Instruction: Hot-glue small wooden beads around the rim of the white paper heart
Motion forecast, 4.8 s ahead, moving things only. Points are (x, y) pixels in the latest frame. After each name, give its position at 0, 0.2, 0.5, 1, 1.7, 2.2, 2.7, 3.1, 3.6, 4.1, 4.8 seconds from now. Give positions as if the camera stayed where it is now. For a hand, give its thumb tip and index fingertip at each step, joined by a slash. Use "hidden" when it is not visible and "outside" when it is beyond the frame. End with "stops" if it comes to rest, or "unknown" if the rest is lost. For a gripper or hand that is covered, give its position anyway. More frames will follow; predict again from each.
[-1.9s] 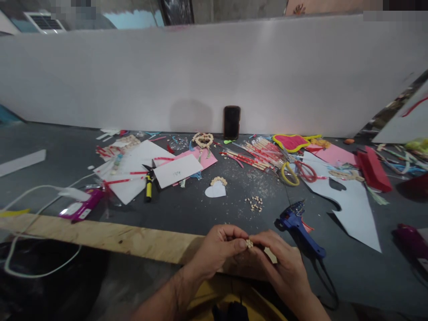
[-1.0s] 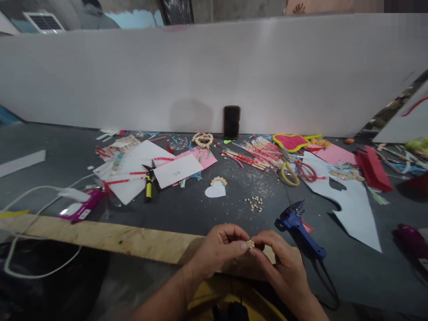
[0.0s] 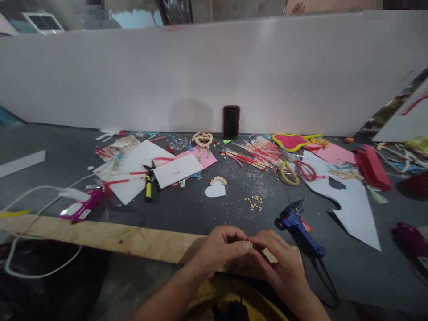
small wooden bead cluster: (250, 245) (249, 243) (248, 239) (249, 236) (244, 238) (246, 241) (243, 243) (223, 226) (221, 228) (225, 226) (238, 232)
left hand: (253, 245)/(250, 247) (253, 244)/(249, 250) (249, 241)/(245, 247) (243, 238)/(243, 236) (247, 240)/(246, 240) (248, 242)/(247, 245) (243, 242)/(240, 243) (224, 225)/(221, 230) (221, 226)/(221, 230) (226, 229)/(225, 232) (237, 231)/(240, 233)
right hand: (253, 247)/(248, 242) (253, 246)/(247, 244) (252, 245)/(245, 236) (253, 241)/(248, 238) (252, 244)/(246, 236) (253, 245)/(244, 242) (253, 247)/(250, 227) (275, 219)/(255, 206) (263, 205)/(249, 201) (232, 233)/(223, 225) (243, 232)/(235, 232)

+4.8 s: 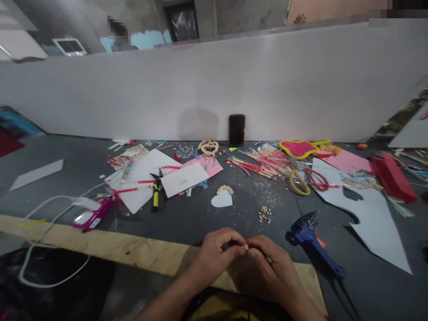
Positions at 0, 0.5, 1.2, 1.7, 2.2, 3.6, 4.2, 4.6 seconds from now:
blue hot glue gun: (312, 242) (309, 235) (288, 223) (288, 214) (291, 214) (299, 222) stops
small wooden bead cluster: (246, 247) (231, 215) (233, 207) (234, 202) (234, 202) hidden hidden (236, 202)
left hand: (245, 246)/(249, 248) (230, 219)/(234, 211) (228, 202)/(232, 200) (221, 188)/(229, 188) (218, 202)/(228, 179) (220, 189)/(230, 189) (223, 190)/(229, 191) (223, 200)/(231, 186)
right hand: (252, 248)/(244, 247) (307, 243)/(313, 227) (281, 234)/(279, 232) (281, 224)/(287, 206) (293, 223)/(300, 208) (221, 223)/(220, 208) (222, 225)/(220, 209) (242, 204)/(236, 198)

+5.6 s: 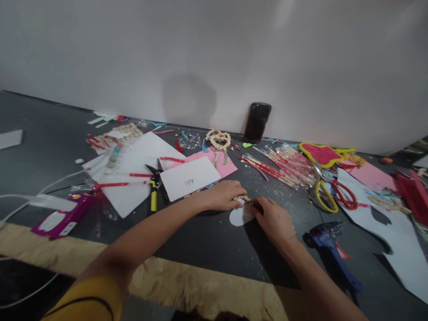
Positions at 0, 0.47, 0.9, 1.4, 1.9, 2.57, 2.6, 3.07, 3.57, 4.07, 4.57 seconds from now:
blue hot glue gun: (330, 250) (330, 250) (330, 250) (330, 250) (330, 250) (330, 247) (328, 246) (320, 245) (359, 247) (334, 240) (324, 241)
white paper heart: (241, 213) (241, 213) (241, 213) (240, 213) (241, 213) (247, 217) stops
left hand: (241, 205)/(246, 198) (242, 205)/(247, 198) (242, 205)/(247, 198) (242, 202)/(248, 197) (242, 203)/(249, 198) (226, 217)/(233, 205) (227, 219)/(233, 207) (241, 224)/(242, 217) (254, 210)/(251, 205) (255, 207)/(251, 205) (255, 209)/(254, 208)
right hand: (253, 206)/(253, 206) (256, 207)/(253, 206) (256, 206)/(251, 205) (256, 207)/(253, 206) (257, 208)/(252, 208) (345, 269)/(338, 248) (346, 271)/(340, 249) (335, 264)/(334, 245) (375, 276)/(359, 252) (346, 261)/(331, 247) (329, 254)/(312, 243)

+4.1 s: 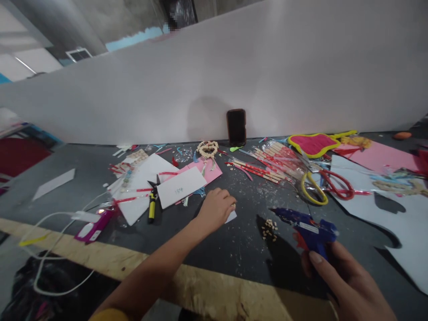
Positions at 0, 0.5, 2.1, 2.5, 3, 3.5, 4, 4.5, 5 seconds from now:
blue hot glue gun: (312, 232) (302, 233) (281, 246) (282, 246) (283, 247) (289, 246) (310, 230) (313, 239) (313, 239)
small wooden bead cluster: (231, 205) (231, 205) (230, 222) (230, 222) (231, 223) (231, 224) (233, 223) (233, 227) (231, 214)
white paper heart: (231, 215) (229, 215) (224, 207) stops
left hand: (235, 206)/(234, 205) (231, 208)/(234, 206) (228, 226)/(231, 219) (228, 226)/(231, 217) (228, 227)/(230, 217) (228, 226)/(230, 216) (231, 225)/(232, 216) (232, 231)/(235, 220) (228, 230)/(232, 214)
right hand: (310, 251)/(304, 238) (294, 245)/(286, 236) (279, 270)/(276, 244) (277, 272)/(274, 249) (278, 274)/(276, 250) (282, 265)/(277, 240) (315, 247)/(313, 221) (239, 235)/(237, 234) (228, 218)/(228, 229)

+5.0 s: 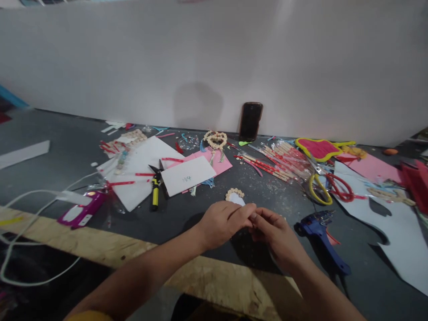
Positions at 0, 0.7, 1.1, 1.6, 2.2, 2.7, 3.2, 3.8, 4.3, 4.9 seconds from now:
small wooden bead cluster: (247, 207) (242, 195) (242, 194) (243, 195) (242, 198) (242, 197) (243, 196) (243, 196) (243, 197) (243, 199)
white paper heart: (235, 200) (235, 206) stops
left hand: (250, 223)/(254, 208) (235, 197)/(239, 190) (235, 197)/(239, 190) (238, 197)/(243, 191) (238, 197)/(243, 193) (238, 196)/(243, 193) (238, 197)/(243, 193) (238, 197)/(243, 193) (238, 197)/(243, 193) (233, 196)/(242, 193)
right hand: (251, 211)/(247, 222) (249, 197)/(248, 201) (248, 196)/(248, 198) (246, 198)/(247, 199) (245, 200)/(247, 200) (244, 198)/(246, 200) (245, 199)/(247, 200) (244, 199)/(247, 201) (244, 199)/(247, 201) (264, 235)/(258, 229)

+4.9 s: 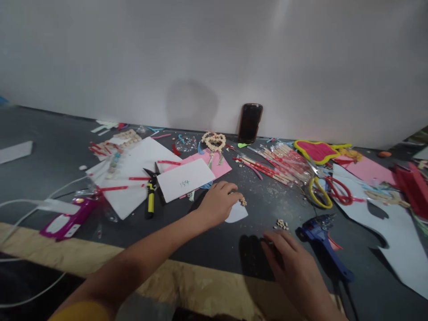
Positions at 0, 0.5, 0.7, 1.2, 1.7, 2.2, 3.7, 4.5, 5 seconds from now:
blue hot glue gun: (322, 243) (322, 243) (322, 243) (322, 243) (322, 243) (322, 243) (392, 283) (356, 302) (348, 259)
single small wooden bead: hidden hidden hidden hidden hidden hidden (293, 247) (279, 256) (290, 275)
left hand: (233, 201)/(242, 198) (243, 222)/(249, 208) (242, 221)/(248, 208) (242, 220)/(247, 206) (224, 220)/(229, 212) (217, 238)/(219, 224) (290, 255)/(293, 255) (281, 256)/(275, 251) (294, 277)/(288, 272)
right hand: (267, 243)/(260, 236) (274, 277)/(261, 267) (274, 279)/(261, 269) (272, 278)/(259, 269) (276, 279)/(264, 273) (354, 313)/(335, 292) (406, 311)/(362, 271) (360, 320)/(329, 299) (344, 269)/(350, 253)

